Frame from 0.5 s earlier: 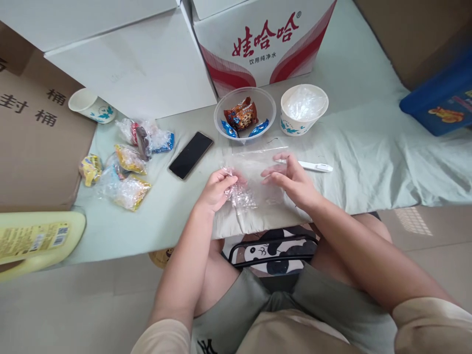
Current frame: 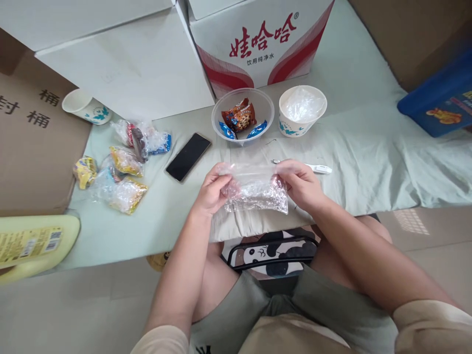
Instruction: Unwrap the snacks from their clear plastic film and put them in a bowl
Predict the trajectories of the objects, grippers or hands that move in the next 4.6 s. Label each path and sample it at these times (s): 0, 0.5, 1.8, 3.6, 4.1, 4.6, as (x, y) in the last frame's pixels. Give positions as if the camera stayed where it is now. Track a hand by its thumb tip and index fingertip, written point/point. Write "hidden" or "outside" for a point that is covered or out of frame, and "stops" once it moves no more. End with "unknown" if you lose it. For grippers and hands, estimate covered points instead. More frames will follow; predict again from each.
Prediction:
clear plastic film: (255, 189) (253, 176) (304, 148) hidden hidden hidden
dark brown snack bar: (138, 142) (138, 142) (138, 142) (138, 142) (134, 146) (173, 148)
clear plastic film: (138, 140) (138, 140) (138, 140) (138, 140) (134, 144) (175, 144)
left hand: (234, 174)/(232, 173) (243, 183)/(229, 161) (244, 176)/(243, 173) (226, 182)/(230, 192) (250, 198)/(254, 200) (247, 202)/(250, 204)
right hand: (276, 171)/(272, 174) (268, 180)/(274, 158) (296, 155)/(312, 162) unknown

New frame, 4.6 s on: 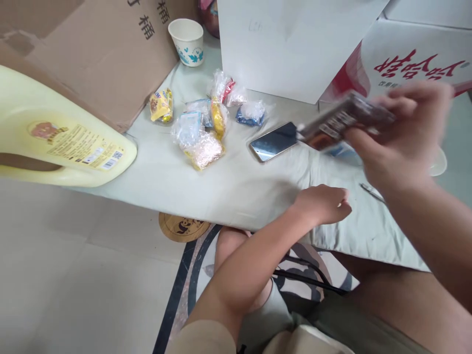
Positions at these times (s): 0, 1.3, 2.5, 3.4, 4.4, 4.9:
dark brown snack bar: (343, 122) (369, 192) (345, 175) (328, 162) (352, 196) (361, 192)
clear plastic film: (347, 118) (370, 192) (349, 176) (330, 162) (343, 190) (352, 187)
white utility knife: (375, 194) (375, 194) (364, 199) (372, 193) (388, 199) (388, 199)
left hand: (346, 207)/(342, 210) (389, 205)/(362, 185) (365, 191)/(342, 177) (349, 172)/(317, 147) (318, 175)/(314, 174) (332, 180)/(333, 181)
right hand: (347, 129)/(363, 99) (373, 209)/(367, 192) (377, 203)/(355, 201) (383, 199)/(368, 197) (389, 202)/(381, 200) (396, 213)/(386, 218)

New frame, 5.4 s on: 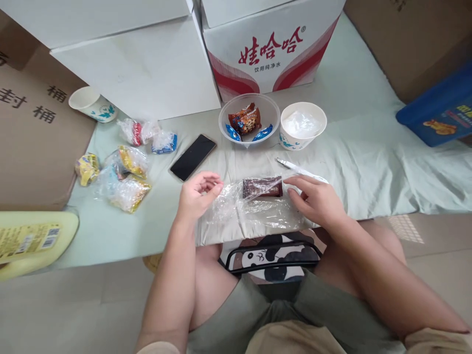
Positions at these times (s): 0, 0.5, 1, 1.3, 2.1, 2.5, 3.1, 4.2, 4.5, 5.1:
dark brown snack bar: (263, 187) (258, 190) (262, 191) (286, 178) (251, 123) (250, 128) (257, 127) stops
clear plastic film: (245, 206) (245, 209) (248, 210) (255, 201) (252, 202) (254, 201) (241, 198) (236, 201) stops
left hand: (228, 190)/(226, 182) (239, 179)/(238, 183) (246, 184)/(242, 193) (235, 175)/(233, 183) (231, 180)/(232, 189) (232, 180)/(234, 189) (213, 163)/(220, 167) (212, 177)/(216, 174) (218, 176)/(212, 175) (221, 171)/(214, 173)
right hand: (289, 190)/(282, 185) (266, 198)/(256, 182) (266, 199)/(257, 180) (274, 189)/(273, 173) (253, 123)/(249, 115) (252, 120)/(246, 116) (267, 201)/(255, 191) (267, 204)/(259, 200) stops

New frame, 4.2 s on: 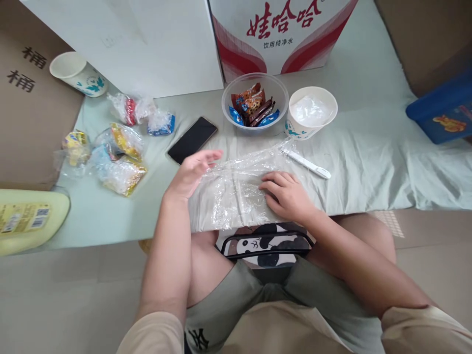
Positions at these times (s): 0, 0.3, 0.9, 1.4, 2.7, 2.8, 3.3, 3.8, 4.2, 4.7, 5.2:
clear plastic film: (236, 189) (237, 187) (238, 188) (256, 202) (265, 190) (265, 187) (251, 181) (257, 183) (257, 182) (253, 185) (259, 196)
left hand: (213, 161)/(216, 159) (219, 161)/(212, 160) (222, 157)/(214, 158) (234, 173)/(227, 163) (232, 167)/(222, 165) (228, 159)/(218, 159) (199, 139)/(195, 146) (221, 165)/(211, 144) (224, 167)/(218, 149) (218, 164)/(217, 157) (220, 172)/(210, 173)
right hand: (267, 193)/(259, 189) (267, 193)/(259, 189) (265, 196)/(257, 192) (298, 174)/(295, 162) (318, 143)/(315, 143) (318, 145)/(317, 135) (294, 169)/(306, 137) (314, 152)/(315, 140) (295, 172)/(299, 149) (296, 175)/(290, 163) (312, 178)/(313, 181)

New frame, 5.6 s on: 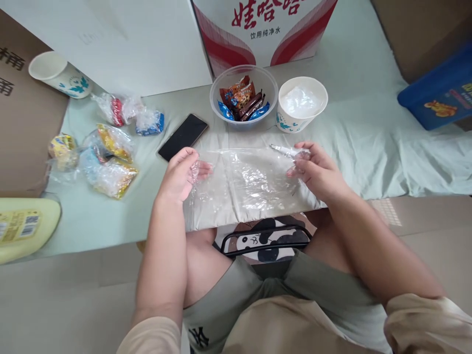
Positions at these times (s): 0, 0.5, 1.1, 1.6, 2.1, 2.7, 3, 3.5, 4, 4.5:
clear plastic film: (246, 183) (249, 174) (242, 206) (246, 172) (252, 177) (252, 177) (249, 179) (253, 182) (242, 189) (240, 184)
left hand: (201, 154)/(197, 157) (206, 154)/(200, 145) (242, 172)/(241, 163) (215, 143)/(223, 143) (241, 170)/(244, 167) (231, 173)/(231, 175) (231, 169)/(235, 170) (237, 180)/(242, 186) (229, 163)/(237, 165) (234, 155)/(232, 159)
right hand: (292, 161)/(294, 148) (291, 170)/(298, 136) (259, 203)/(252, 174) (265, 169)/(268, 176) (268, 169)/(262, 169) (280, 171)/(274, 147) (276, 173)/(278, 142) (265, 181)/(272, 146) (264, 200)/(253, 192) (256, 201)/(247, 185)

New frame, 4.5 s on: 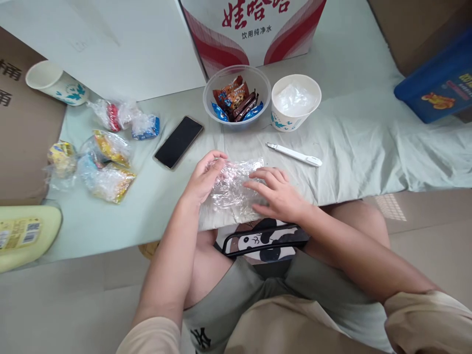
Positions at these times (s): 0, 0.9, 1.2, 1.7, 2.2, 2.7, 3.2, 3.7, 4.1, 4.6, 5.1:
clear plastic film: (236, 185) (241, 183) (249, 179) (257, 201) (246, 203) (242, 185) (244, 176) (256, 182) (251, 179) (255, 190) (248, 188)
left hand: (228, 157)/(227, 161) (218, 148)/(219, 162) (217, 155)/(230, 164) (247, 174)/(245, 170) (242, 173)/(238, 169) (228, 167)/(217, 152) (223, 170)/(215, 142) (244, 173)/(245, 172) (232, 174)/(224, 169) (227, 172)/(232, 177) (234, 177)/(224, 158)
right hand: (252, 202)/(243, 186) (266, 190)/(256, 165) (276, 155)/(270, 166) (272, 162)/(277, 141) (274, 159)/(277, 162) (260, 176)/(265, 170) (257, 179)/(262, 180) (264, 173)/(258, 162) (271, 168)/(262, 166) (272, 177)/(274, 186) (263, 179)/(266, 146)

